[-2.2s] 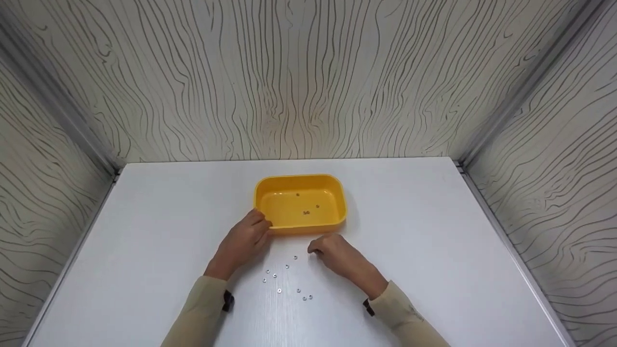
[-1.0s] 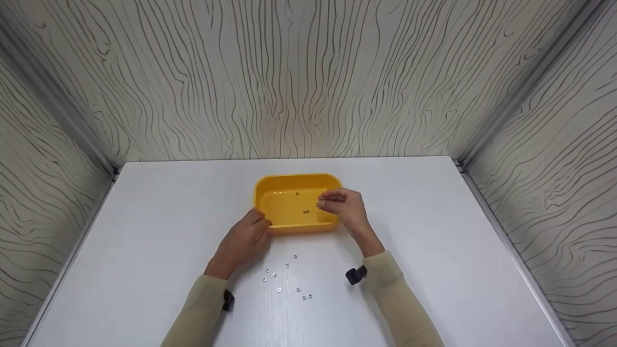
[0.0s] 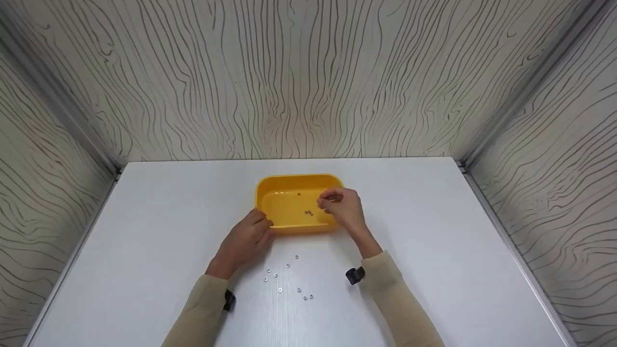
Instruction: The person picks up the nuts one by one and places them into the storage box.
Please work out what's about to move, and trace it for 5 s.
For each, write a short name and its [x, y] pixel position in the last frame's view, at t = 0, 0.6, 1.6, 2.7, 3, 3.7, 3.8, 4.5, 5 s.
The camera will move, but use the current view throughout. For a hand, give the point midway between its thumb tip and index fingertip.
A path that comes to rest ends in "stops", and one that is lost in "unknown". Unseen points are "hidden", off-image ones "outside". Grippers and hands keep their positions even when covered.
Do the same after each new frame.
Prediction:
small silver nut: [311, 297] [311, 297] hidden [307, 297] [310, 290] [321, 248] [322, 242] [326, 203] [320, 200]
right hand: [327, 209] [315, 239] [319, 309] [320, 306] [320, 300] [330, 257] [330, 249] [334, 210] [328, 206]

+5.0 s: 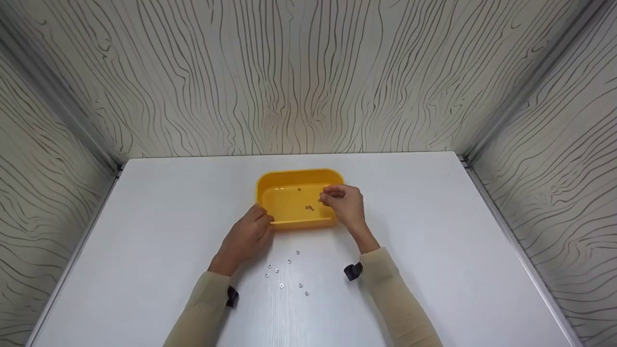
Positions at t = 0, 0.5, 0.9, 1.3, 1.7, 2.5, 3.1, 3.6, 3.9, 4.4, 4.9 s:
small silver nut: [321, 196] [306, 201] stops
right hand: [329, 201] [330, 198] [328, 204] [320, 223] [310, 261] [305, 301] [309, 306] [312, 303] [315, 304] [317, 301] [320, 296]

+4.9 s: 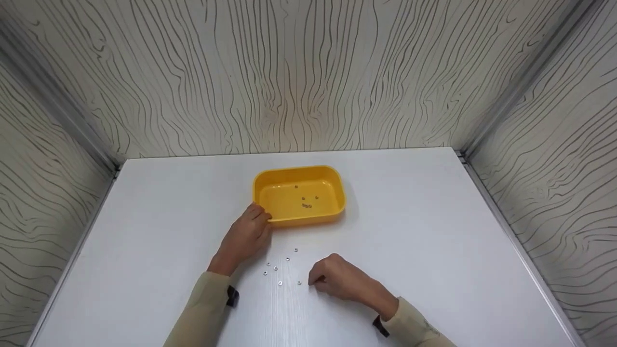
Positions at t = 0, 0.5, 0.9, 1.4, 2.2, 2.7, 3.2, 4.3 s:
small silver nut: [310, 283] [314, 260] [317, 236] [319, 204] [313, 202] stops
right hand: [319, 292] [322, 268] [325, 245] [327, 212] [325, 197] [325, 200] [316, 234] [305, 298]

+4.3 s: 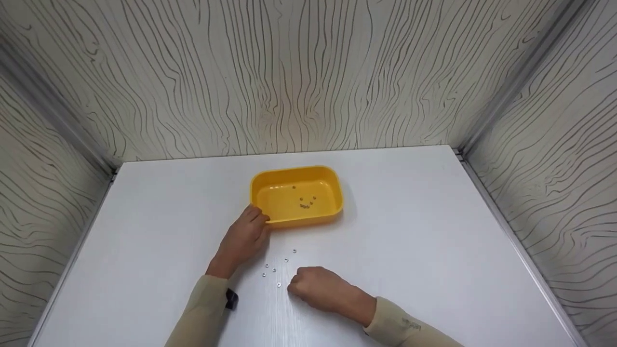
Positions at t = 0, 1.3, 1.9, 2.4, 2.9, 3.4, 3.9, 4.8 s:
small silver nut: hidden [291, 285] [289, 260] [304, 202] [304, 191] [301, 195] [292, 193] [292, 193]
right hand: [304, 299] [303, 293] [300, 271] [315, 214] [311, 198] [311, 200] [313, 202] [300, 249]

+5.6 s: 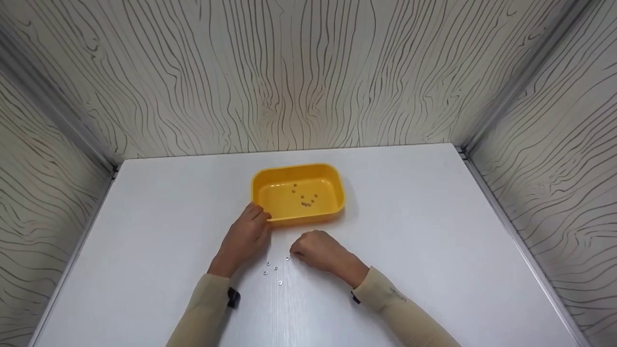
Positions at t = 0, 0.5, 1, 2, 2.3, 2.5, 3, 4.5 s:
small silver nut: [295, 252] [294, 253] [294, 251] [304, 212] [305, 201] [307, 198] [301, 191] [280, 205]
right hand: [302, 261] [309, 262] [307, 258] [311, 223] [313, 211] [314, 205] [309, 197] [330, 214]

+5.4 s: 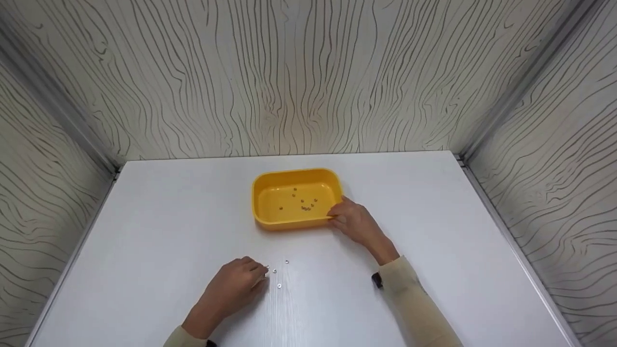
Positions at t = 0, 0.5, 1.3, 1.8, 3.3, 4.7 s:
small silver nut: [265, 276] [265, 276] [267, 276] [267, 276] [277, 234] [281, 196]
left hand: [274, 284] [266, 287] [267, 285] [268, 284] [286, 241] [288, 201]

